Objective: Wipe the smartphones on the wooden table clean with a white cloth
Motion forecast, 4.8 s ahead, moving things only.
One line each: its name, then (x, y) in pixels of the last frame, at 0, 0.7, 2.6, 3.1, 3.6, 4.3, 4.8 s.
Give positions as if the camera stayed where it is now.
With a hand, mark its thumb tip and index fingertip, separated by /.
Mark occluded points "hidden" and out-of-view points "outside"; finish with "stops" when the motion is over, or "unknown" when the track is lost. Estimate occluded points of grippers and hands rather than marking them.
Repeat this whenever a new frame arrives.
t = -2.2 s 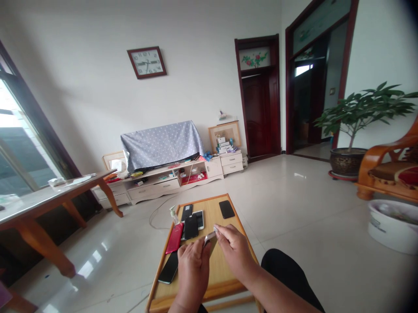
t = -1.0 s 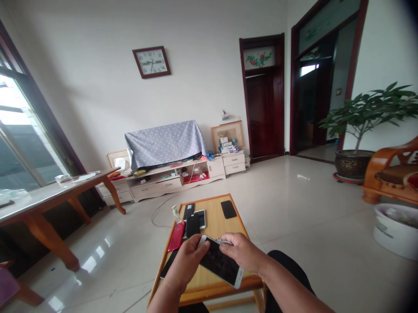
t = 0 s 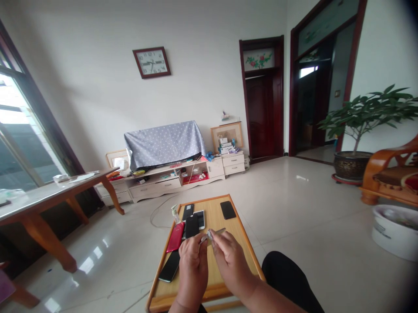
white smartphone with black screen: (210, 236) (212, 237) (209, 245) (218, 250) (213, 247) (212, 245) (211, 242)
small white cloth: (210, 235) (208, 236) (225, 249) (232, 250) (233, 249) (226, 245) (223, 243)
left hand: (205, 245)/(205, 237) (205, 245)/(206, 238) (195, 245)/(196, 247) (221, 268)/(209, 245) (214, 260)/(204, 247) (213, 259)/(205, 245) unknown
right hand: (216, 243)/(208, 230) (215, 243)/(208, 231) (224, 239)/(222, 244) (229, 240)/(229, 246) (231, 237)/(232, 246) (222, 238)/(226, 246) unknown

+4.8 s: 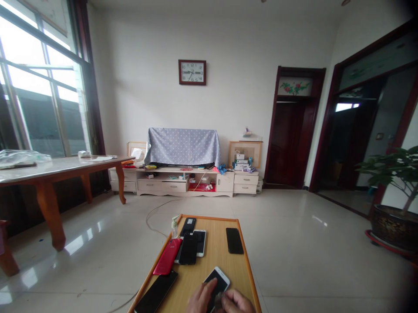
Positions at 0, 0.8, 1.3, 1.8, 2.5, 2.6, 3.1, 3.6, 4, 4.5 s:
white smartphone with black screen: (213, 292) (213, 287) (209, 292) (209, 287) (209, 284) (209, 283) (209, 283) (208, 284) (210, 280) (209, 280)
small white cloth: (231, 302) (226, 295) (221, 282) (221, 277) (218, 272) (213, 278) (210, 282) (219, 272) (197, 292) (196, 283)

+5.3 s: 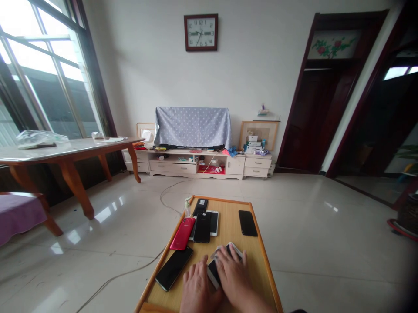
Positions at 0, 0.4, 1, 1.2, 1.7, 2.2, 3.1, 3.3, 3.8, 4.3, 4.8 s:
small white cloth: (217, 253) (215, 275) (223, 268) (232, 253) (227, 251) (221, 252) (225, 247) (213, 261) (218, 262) (227, 270) (226, 271)
right hand: (219, 260)/(214, 251) (220, 285)/(210, 277) (225, 281)/(220, 269) (232, 264)/(231, 254) (225, 261)/(225, 252) (221, 261)/(219, 253) (225, 255)/(223, 247) (217, 270)/(209, 263) (220, 275)/(216, 263) (229, 284)/(224, 270) (227, 283)/(222, 272)

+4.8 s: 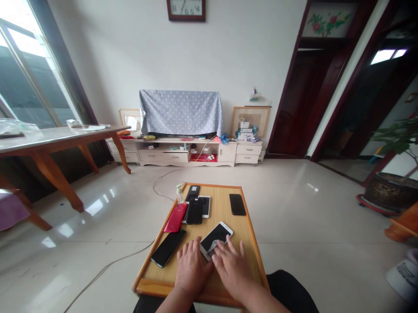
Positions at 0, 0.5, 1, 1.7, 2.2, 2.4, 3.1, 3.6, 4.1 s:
small white cloth: (215, 246) (211, 251) (217, 226) (204, 239) (201, 239) (210, 230) (212, 230) (214, 227) (217, 229)
right hand: (216, 255)/(212, 247) (213, 257)/(205, 254) (217, 229)/(215, 225) (206, 244)/(200, 239) (204, 247)/(197, 239) (212, 237)/(209, 230) (213, 236)/(210, 230) (214, 233)/(212, 227) (217, 236)/(216, 229)

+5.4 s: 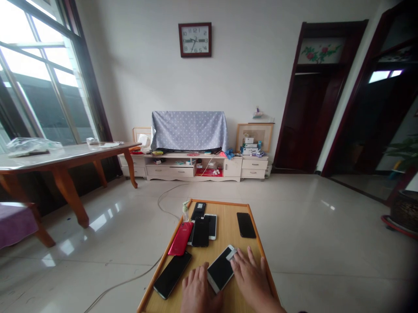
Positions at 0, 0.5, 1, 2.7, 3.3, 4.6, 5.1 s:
white smartphone with black screen: (222, 269) (224, 267) (223, 270) hidden (225, 257) (230, 255) (229, 255)
small white cloth: (231, 255) (214, 275) (216, 264) (217, 255) (220, 244) (230, 256) (230, 258)
right hand: (232, 265)/(231, 254) (215, 291)/(206, 280) (217, 274)/(214, 264) (218, 266)/(209, 260) (224, 253)/(219, 244) (233, 265)/(229, 256) (232, 266)/(227, 260)

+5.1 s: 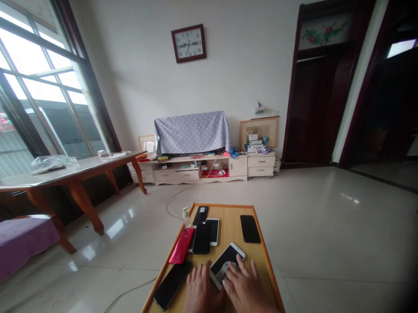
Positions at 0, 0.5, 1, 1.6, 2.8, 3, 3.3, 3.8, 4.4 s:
small white cloth: (225, 270) (212, 272) (229, 250) (229, 250) (219, 253) (235, 252) (227, 263) (215, 258) (231, 247)
right hand: (226, 279)/(223, 271) (212, 283)/(201, 275) (230, 258)/(229, 250) (229, 260)/(227, 251) (222, 259)/(219, 253) (236, 256)/(235, 254) (229, 266)/(227, 262) (219, 263)/(215, 257) (231, 255)/(228, 250)

